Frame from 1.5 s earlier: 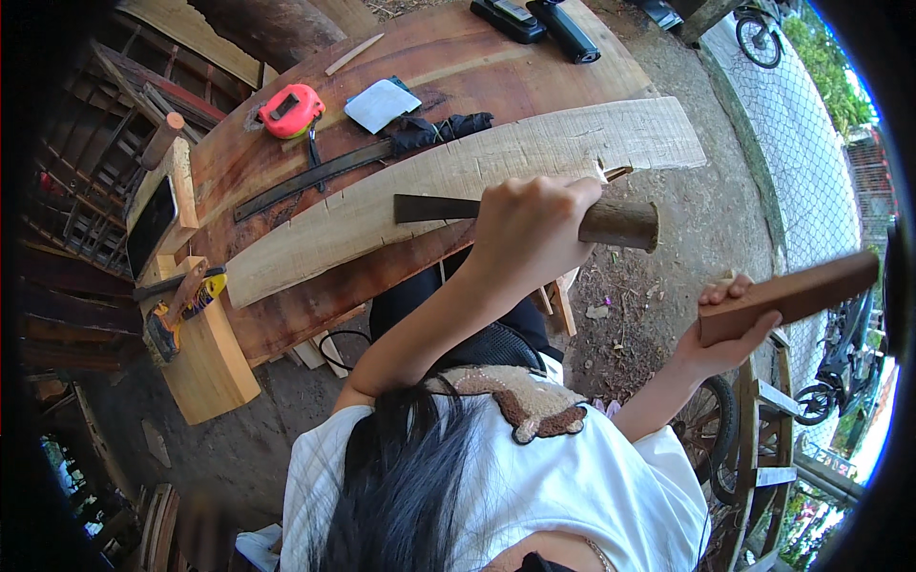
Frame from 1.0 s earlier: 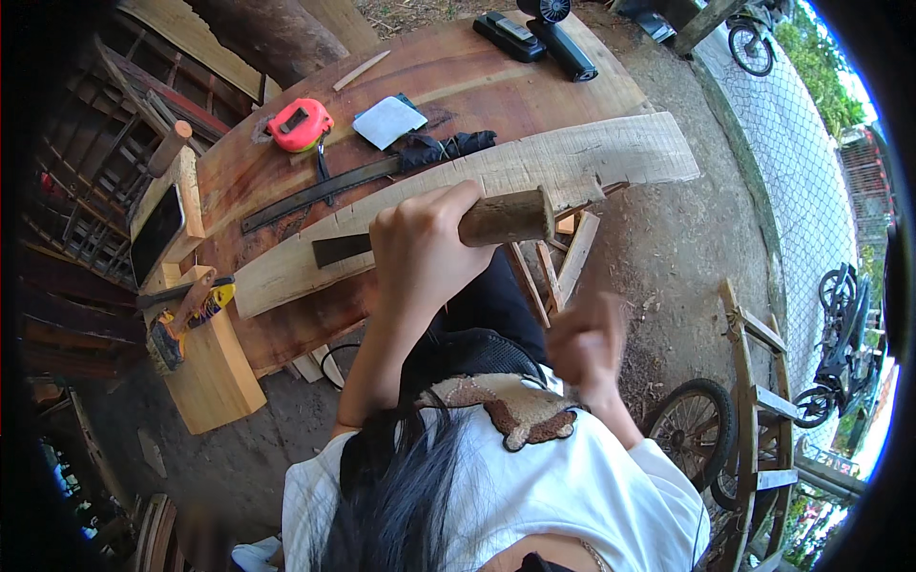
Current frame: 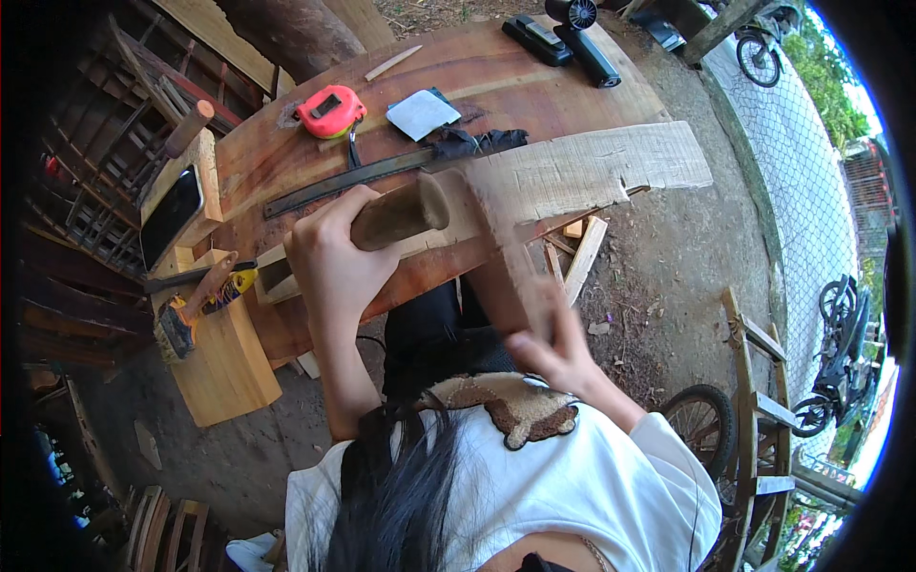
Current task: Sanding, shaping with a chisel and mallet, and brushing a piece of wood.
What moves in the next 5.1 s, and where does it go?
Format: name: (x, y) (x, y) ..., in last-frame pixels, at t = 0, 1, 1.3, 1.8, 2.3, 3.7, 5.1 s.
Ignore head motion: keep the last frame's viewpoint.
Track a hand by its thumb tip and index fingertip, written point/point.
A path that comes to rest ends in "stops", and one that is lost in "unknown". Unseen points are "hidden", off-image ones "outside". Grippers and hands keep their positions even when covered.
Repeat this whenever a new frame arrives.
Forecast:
wood-handled chisel: (364, 232) (606, 253) (584, 238) (474, 234) (397, 239) (582, 228) (391, 215)
brown wooden mallet block: (508, 265) (755, 286) (754, 311) (637, 245) (694, 253) (747, 255) (636, 202)
left hand: (390, 218)/(374, 208) (646, 281)/(653, 260) (630, 243)/(626, 226) (519, 223)/(506, 214) (435, 225)/(416, 218) (625, 251)/(624, 237) (444, 205)/(430, 186)
right hand: (536, 330)/(534, 293) (744, 310)/(733, 290) (741, 336)/(720, 307) (630, 312)/(635, 276) (657, 293)/(618, 270) (731, 283)/(732, 267) (634, 261)/(598, 255)

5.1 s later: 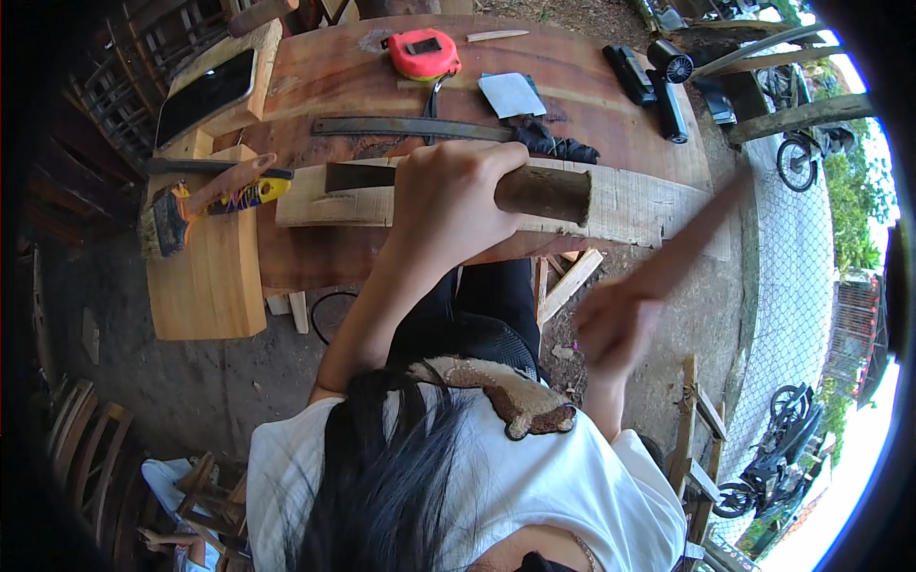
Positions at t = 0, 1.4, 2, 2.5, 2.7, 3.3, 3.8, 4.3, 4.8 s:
wood-handled chisel: (458, 183) (613, 266) (563, 247) (456, 193) (451, 185) (620, 174) (708, 231) (683, 195) (670, 179)
brown wooden mallet block: (676, 257) (754, 372) (674, 314) (684, 281) (567, 248) (708, 302) (771, 405) (758, 298) (770, 307)
left hand: (514, 194)/(510, 171) (644, 302)/(648, 294) (601, 256)/(603, 234) (495, 195)/(495, 169) (483, 186)/(477, 160) (653, 193)/(648, 169) (725, 262)/(728, 253) (711, 216)/(712, 209) (703, 195)/(698, 187)
right hand: (657, 308)/(626, 291) (747, 383)/(738, 355) (676, 380)/(664, 339) (653, 332)/(621, 308) (588, 331)/(575, 304) (686, 329)/(680, 310) (764, 414)/(754, 389) (757, 316)/(747, 306) (769, 311)/(746, 301)

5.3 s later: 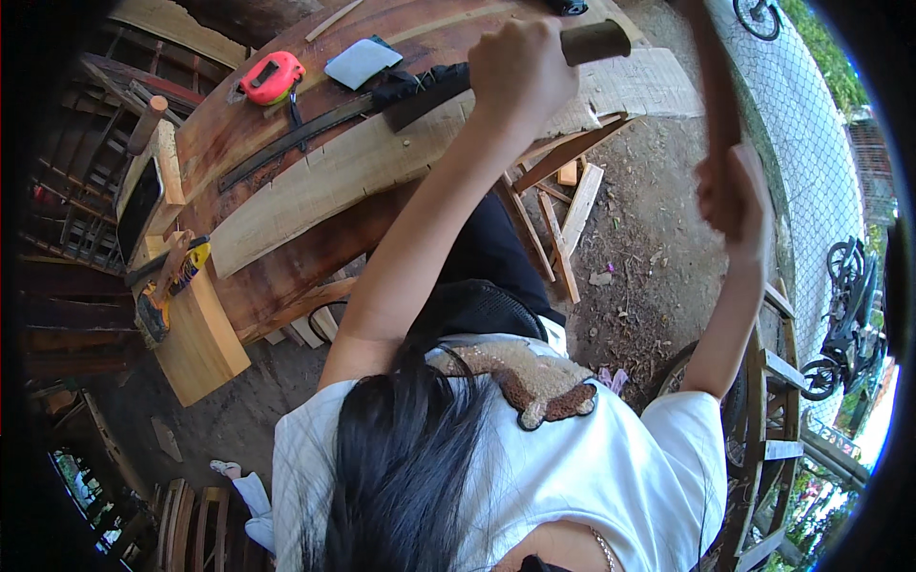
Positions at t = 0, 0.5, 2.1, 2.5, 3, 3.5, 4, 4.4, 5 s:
wood-handled chisel: (504, 66) (479, 60) (526, 92) (463, 93) (389, 96) (378, 54) (645, 141) (585, 126) (555, 137)
brown wooden mallet block: (720, 107) (745, 127) (785, 199) (757, 193) (547, 142) (649, 127) (815, 277) (740, 203) (721, 200)
left hand: (560, 59)/(551, 41) (535, 55)/(518, 36) (583, 90)/(574, 67) (517, 85)/(505, 60) (430, 87)/(406, 79) (433, 46)/(411, 23) (693, 152)/(691, 145) (635, 121)/(629, 111) (608, 138)/(597, 118)
right hand: (737, 143)/(709, 148) (729, 134)/(702, 129) (766, 222)/(737, 194) (738, 214)/(702, 178) (595, 201)/(583, 179) (636, 191)/(625, 174) (811, 292)/(792, 273) (755, 251)/(733, 236) (745, 243)/(712, 220)

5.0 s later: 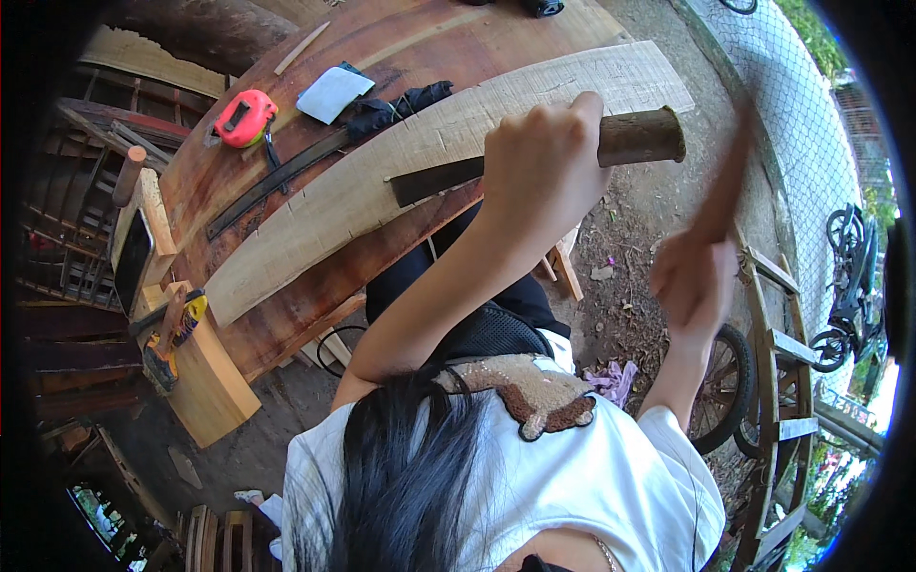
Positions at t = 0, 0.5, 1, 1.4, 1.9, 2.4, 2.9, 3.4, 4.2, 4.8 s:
wood-handled chisel: (538, 153) (534, 160) (531, 160) (468, 161) (388, 180) (288, 205) (272, 207) (365, 48) (349, 53) (349, 53)
brown wooden mallet block: (720, 200) (773, 202) (693, 176) (656, 168) (703, 195) (559, 147) (601, 154) (647, 179) (409, 83) (322, 103)
left hand: (594, 148)/(580, 128) (591, 154)/(580, 137) (590, 157)/(577, 134) (531, 150)/(515, 136) (440, 163)/(413, 150) (321, 188)/(295, 190) (312, 175)/(281, 169) (447, 45)/(412, 3) (145, 390)/(145, 378) (164, 367)/(149, 355)
right hand: (746, 245)/(711, 221) (762, 240)/(729, 229) (726, 243)/(690, 223) (687, 237)/(643, 217) (691, 244)/(645, 214) (564, 269)/(539, 224) (593, 233)/(574, 197) (651, 219)/(632, 205) (458, 107)/(458, 45) (295, 116)/(290, 77)

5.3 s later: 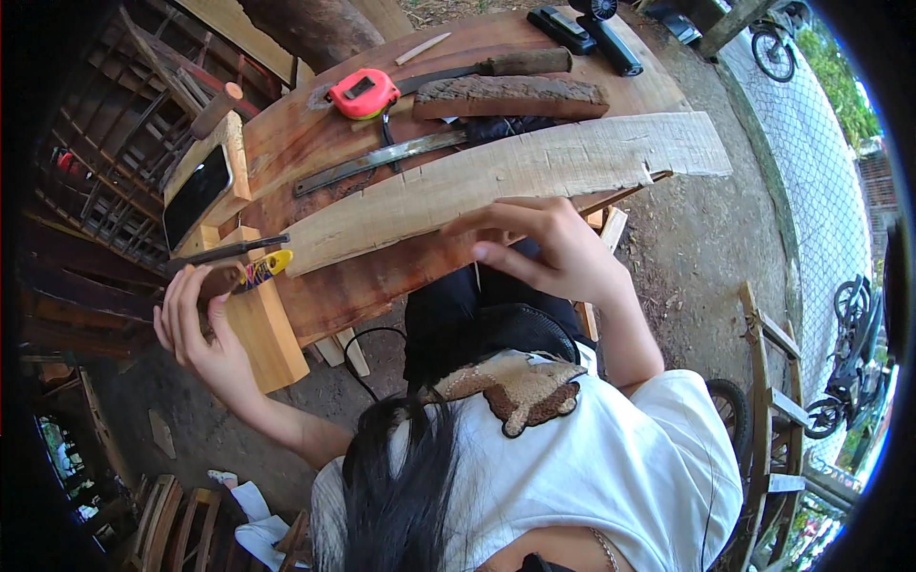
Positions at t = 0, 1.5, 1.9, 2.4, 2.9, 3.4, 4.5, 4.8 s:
paintbrush with brown wooden handle: (215, 286) (616, 170) (746, 159) (746, 166) (694, 160) (681, 158) (679, 126) (652, 137)
left hand: (227, 279)/(210, 261) (492, 225)/(438, 155) (491, 227)/(437, 156) unknown
right hand: (474, 251)/(458, 229) (596, 149)/(597, 169) (729, 135)/(730, 156) (728, 141)/(728, 158) (673, 132)/(674, 150) (656, 131)/(660, 149) (653, 110)/(658, 115) (626, 119)/(626, 125)

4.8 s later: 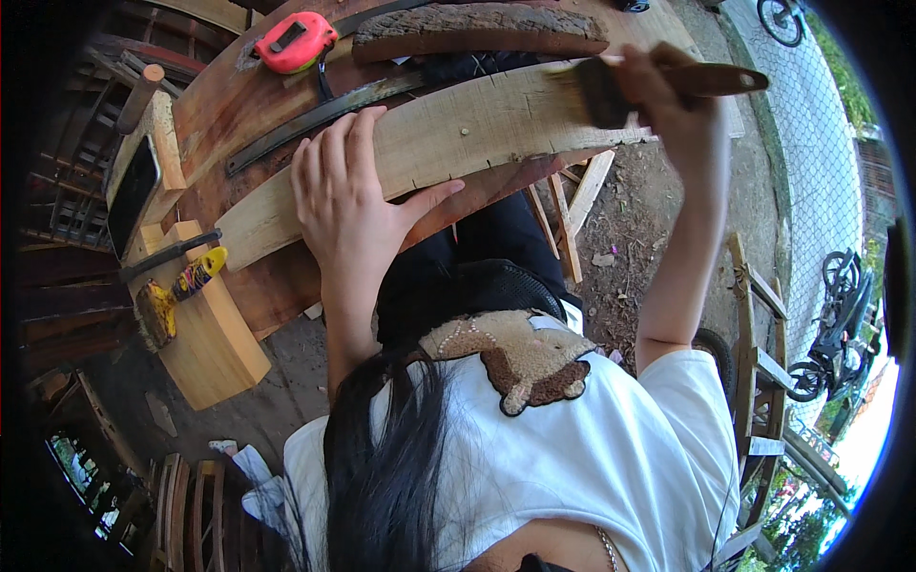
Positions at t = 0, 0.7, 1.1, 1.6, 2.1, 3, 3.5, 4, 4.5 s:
paintbrush with brown wooden handle: (658, 83) (674, 85) (530, 121) (530, 150) (631, 128) (611, 99) (719, 109) (725, 117) (729, 120)
right hand: (629, 59)/(628, 65) (637, 58)/(639, 61) (483, 101)/(499, 99) (496, 114)/(518, 129) (589, 93)/(596, 111) (568, 81)/(571, 83) (711, 78)/(709, 105) (710, 87)/(707, 103) (724, 90)/(718, 110)

